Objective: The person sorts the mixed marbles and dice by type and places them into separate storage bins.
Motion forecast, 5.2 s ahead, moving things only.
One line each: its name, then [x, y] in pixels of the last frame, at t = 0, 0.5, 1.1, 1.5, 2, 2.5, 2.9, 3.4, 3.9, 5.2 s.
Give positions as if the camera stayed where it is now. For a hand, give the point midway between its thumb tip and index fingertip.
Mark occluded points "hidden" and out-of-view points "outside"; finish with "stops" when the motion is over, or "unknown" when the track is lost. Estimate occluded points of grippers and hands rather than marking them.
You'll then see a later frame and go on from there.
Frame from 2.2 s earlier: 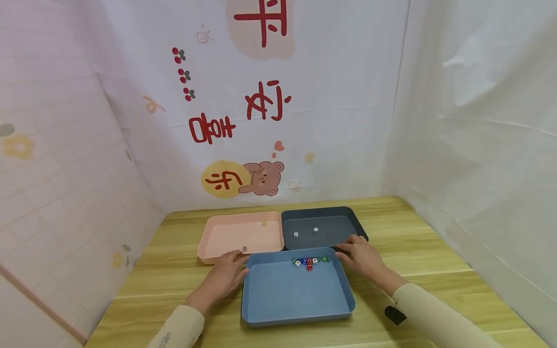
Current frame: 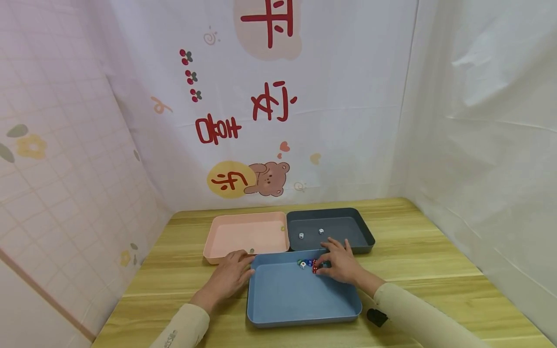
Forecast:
red die: [316, 270] [315, 271] [317, 258] [327, 241] [342, 225] [333, 229] [327, 234] stops
right hand: [318, 273] [317, 274] [320, 264] [329, 246] [343, 228] [335, 232] [333, 228] [335, 229] [331, 236] [323, 266]

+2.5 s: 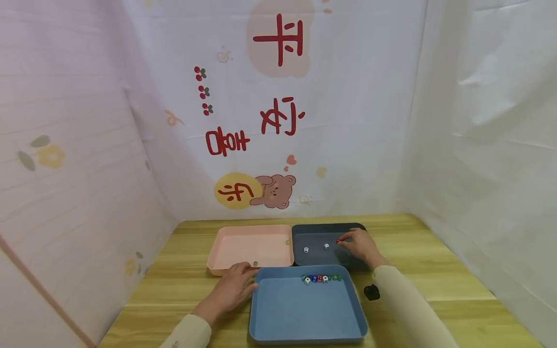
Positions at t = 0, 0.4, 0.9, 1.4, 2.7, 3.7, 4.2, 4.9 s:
white die: [326, 278] [326, 278] [326, 278] [326, 278] [326, 278] [325, 276] [327, 266] [335, 251]
right hand: [340, 245] [338, 241] [340, 242] [336, 249] [328, 280] [327, 281] [329, 271] [337, 256]

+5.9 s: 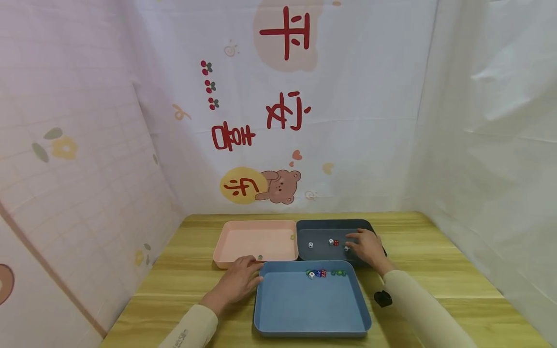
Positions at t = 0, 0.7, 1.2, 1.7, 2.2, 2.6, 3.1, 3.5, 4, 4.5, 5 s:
red die: [324, 274] [324, 274] [324, 274] [324, 274] [324, 274] [323, 276] [322, 277] [323, 273] [333, 253] [347, 242] [354, 237]
right hand: [347, 242] [335, 247] [328, 267] [326, 278] [326, 280] [324, 281] [323, 282] [324, 278] [335, 259] [348, 246] [354, 242]

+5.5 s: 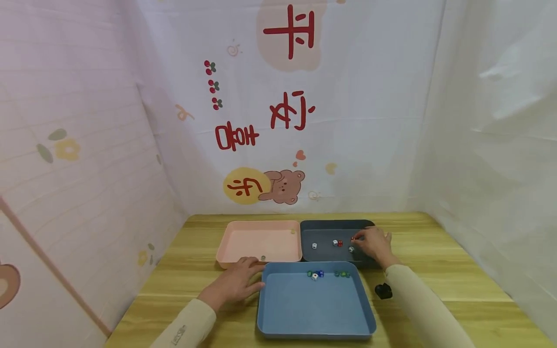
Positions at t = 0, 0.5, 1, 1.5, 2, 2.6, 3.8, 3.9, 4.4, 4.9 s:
blue die: [321, 274] [321, 274] [321, 274] [321, 274] [321, 274] [321, 274] [321, 275] [322, 275] [329, 268] [344, 252]
right hand: [354, 243] [355, 235] [348, 241] [337, 249] [328, 265] [327, 276] [325, 280] [325, 279] [331, 272] [347, 256]

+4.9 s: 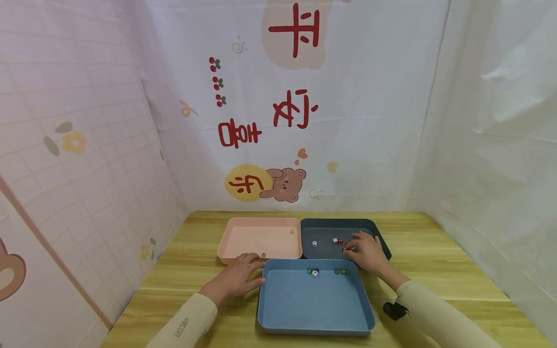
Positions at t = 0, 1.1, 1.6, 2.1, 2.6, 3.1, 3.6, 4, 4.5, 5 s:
blue die: [345, 250] [354, 241] stops
white die: [314, 273] [314, 273] [314, 273] [314, 273] [314, 273] [314, 273] [317, 275] [321, 271] [350, 240] [360, 242]
right hand: [347, 254] [361, 237] [354, 241] [347, 243] [332, 253] [320, 273] [320, 279] [323, 274] [352, 244] [363, 243]

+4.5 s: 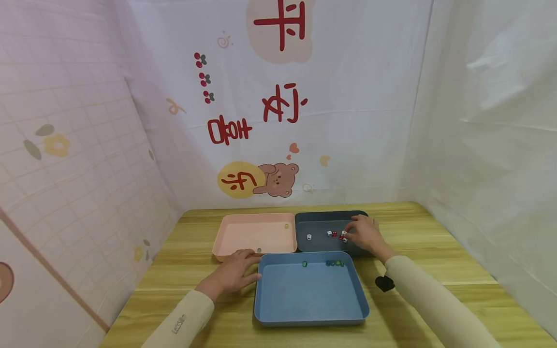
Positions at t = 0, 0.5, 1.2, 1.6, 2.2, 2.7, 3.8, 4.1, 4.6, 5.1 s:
right hand: [346, 237] [357, 235] [355, 234] [353, 248] [348, 260] stops

